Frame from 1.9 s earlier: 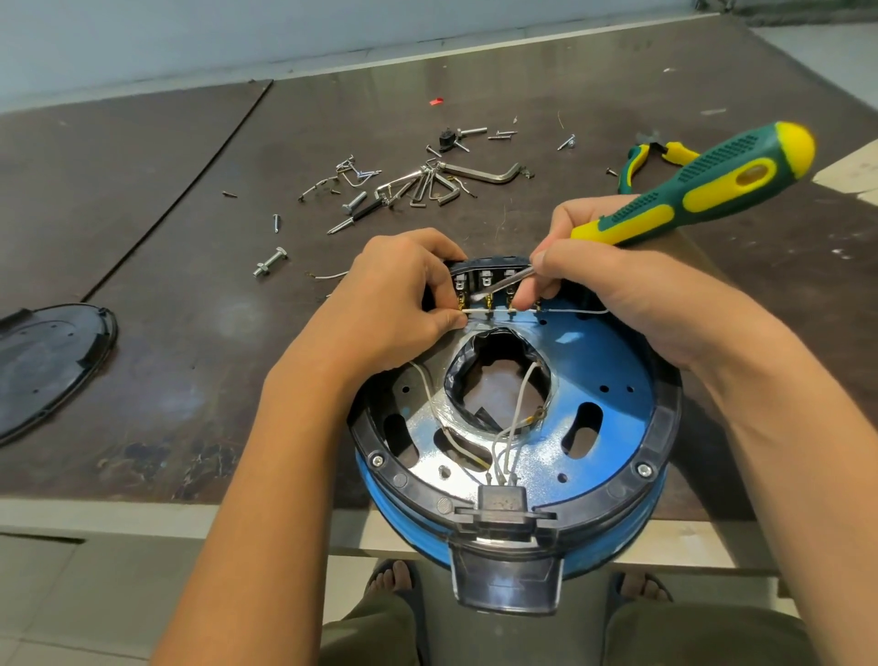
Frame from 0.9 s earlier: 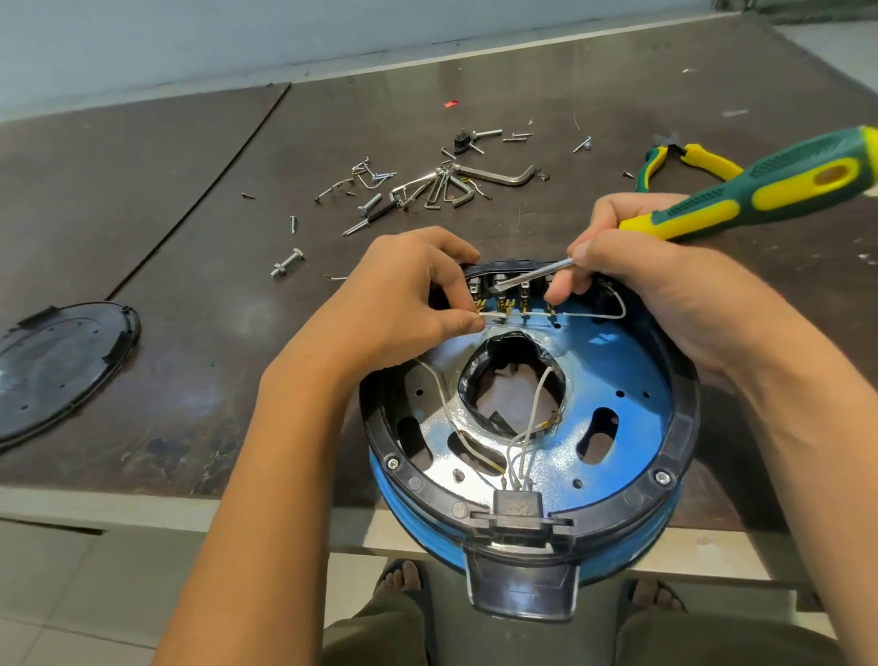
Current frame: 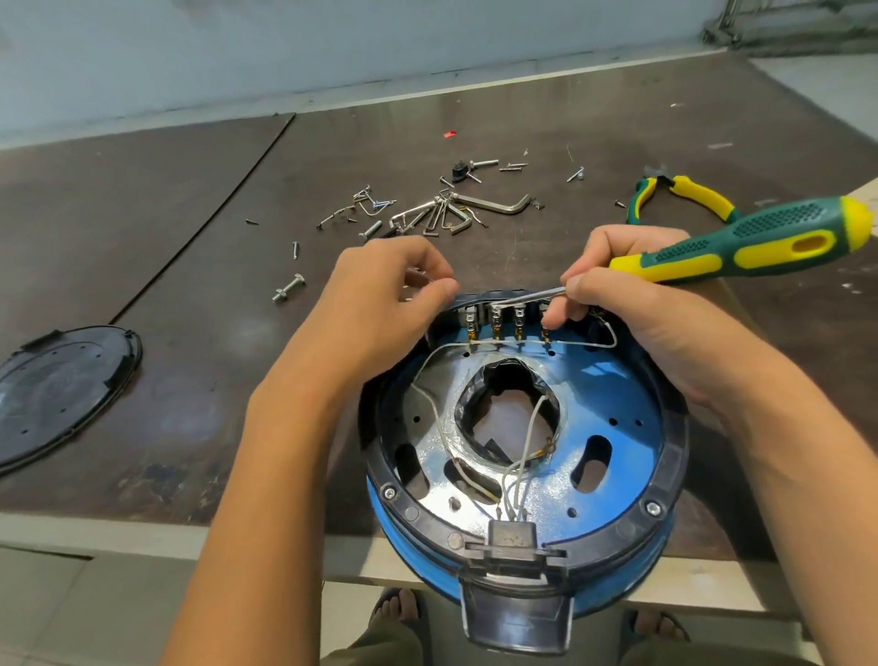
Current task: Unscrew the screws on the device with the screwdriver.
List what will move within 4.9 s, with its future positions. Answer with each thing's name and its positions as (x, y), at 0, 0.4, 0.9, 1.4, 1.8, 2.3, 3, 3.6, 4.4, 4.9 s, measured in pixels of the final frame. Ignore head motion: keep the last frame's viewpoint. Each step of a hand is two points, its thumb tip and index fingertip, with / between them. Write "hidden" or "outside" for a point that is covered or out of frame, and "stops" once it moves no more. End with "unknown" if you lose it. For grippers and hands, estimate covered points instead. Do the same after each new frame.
green and yellow screwdriver: (700, 258) (776, 295) (737, 317) (740, 303) (745, 318) (724, 276) (748, 284) (745, 255) (746, 246) (745, 270)
left hand: (453, 282)/(452, 286) (538, 336)/(529, 331) (530, 345)/(540, 331) (548, 341)/(541, 341) (557, 347)/(541, 350) (554, 348)/(546, 353) stops
right hand: (563, 283)/(574, 295) (607, 312)/(617, 311) (616, 324)/(628, 330) (604, 327)/(622, 334) (624, 332)/(634, 336) (615, 314)/(626, 328) (622, 319)/(645, 329) (623, 308)/(654, 318) (622, 302)/(662, 310) (621, 313)/(648, 324)

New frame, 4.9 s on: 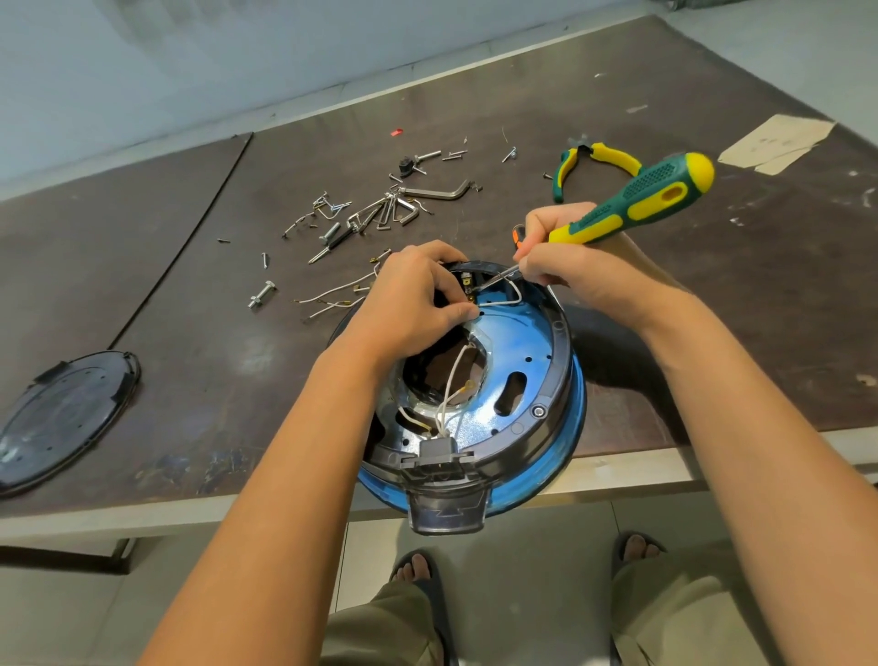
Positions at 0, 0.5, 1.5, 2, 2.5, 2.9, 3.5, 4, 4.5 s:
green and yellow screwdriver: (606, 220) (597, 198) (599, 228) (570, 260) (558, 234) (559, 224) (557, 208) (564, 197) (569, 195)
left hand: (476, 309)/(474, 310) (475, 311)/(475, 313) (472, 313)/(451, 306) (456, 313)/(453, 312) (445, 316)/(447, 318) (445, 316)/(447, 318) (456, 314)/(451, 314) stops
right hand: (524, 270)/(540, 275) (518, 260)/(539, 264) (511, 270)/(522, 275) (493, 287)/(497, 291) (485, 269)/(493, 278) (484, 264)/(502, 274) (491, 265)/(510, 261) (496, 260)/(515, 253) (498, 261)/(526, 247)

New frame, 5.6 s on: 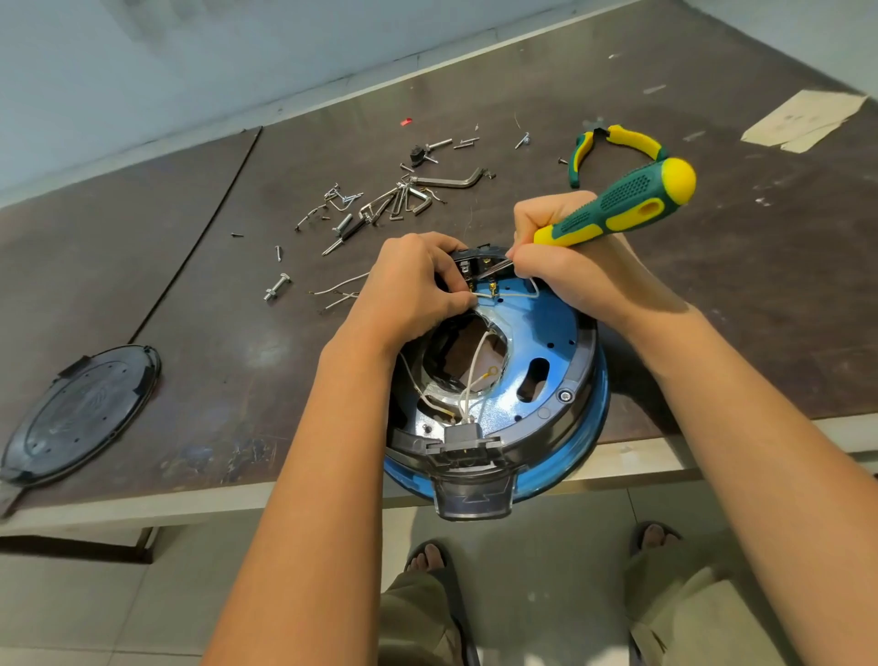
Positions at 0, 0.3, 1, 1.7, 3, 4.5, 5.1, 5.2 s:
green and yellow screwdriver: (590, 221) (590, 219) (590, 178) (591, 210) (590, 216) (577, 189) (585, 167) (587, 166)
right hand: (513, 258)/(537, 268) (514, 256)/(537, 267) (522, 251)/(548, 237) (514, 260)/(537, 263) (513, 268)/(533, 269) (508, 259)/(531, 253) (518, 246)/(545, 224) (518, 244)/(543, 221)

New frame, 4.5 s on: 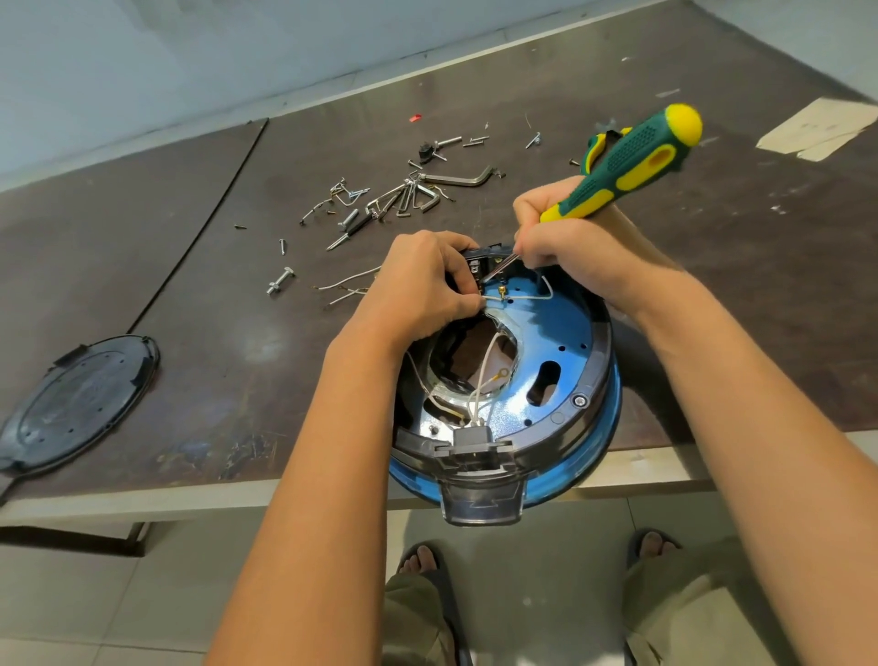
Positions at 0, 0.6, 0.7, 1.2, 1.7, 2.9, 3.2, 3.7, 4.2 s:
green and yellow screwdriver: (597, 189) (605, 167) (607, 165) (615, 186) (579, 191) (615, 170) (586, 214) (579, 243) (565, 245)
round blue and black device: (497, 376) (495, 377) (496, 378) (495, 378) (497, 377) (487, 376) (483, 388) (488, 393) (499, 389)
left hand: (475, 302)/(477, 300) (476, 300)/(476, 296) (477, 301)/(477, 295) (479, 302)/(476, 298) (475, 303)/(475, 299) (456, 299)/(455, 284) (439, 310)/(455, 303) (436, 322)/(453, 306) (435, 305)/(451, 298)
right hand: (522, 259)/(547, 254) (532, 246)/(562, 224) (532, 244)/(559, 221) (530, 257)/(560, 248) (517, 264)/(536, 256) (525, 251)/(556, 245) (501, 268)/(512, 273) (501, 285)/(513, 294) (490, 291)/(500, 294)

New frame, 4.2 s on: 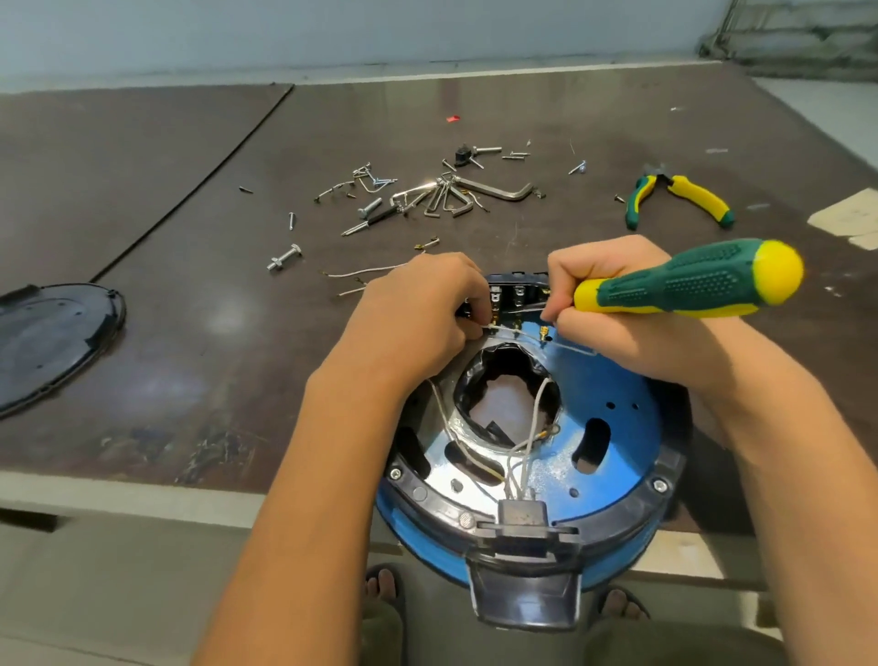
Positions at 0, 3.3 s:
green and yellow screwdriver: (652, 288) (647, 219)
right hand: (545, 321)/(565, 328) (548, 293)/(560, 287)

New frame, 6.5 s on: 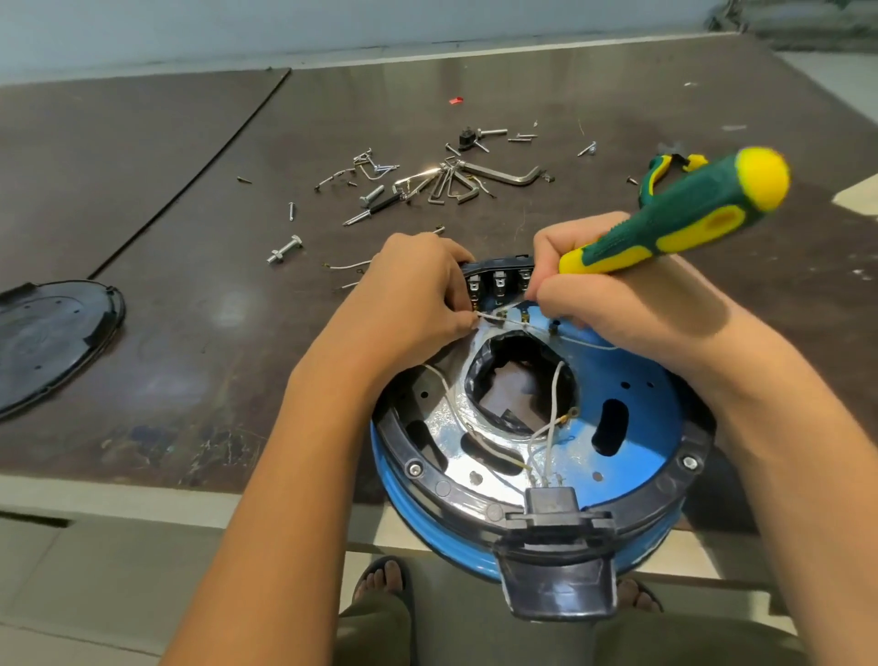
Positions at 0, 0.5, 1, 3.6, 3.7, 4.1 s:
green and yellow screwdriver: hidden hidden (648, 248) hidden (656, 232) (652, 244)

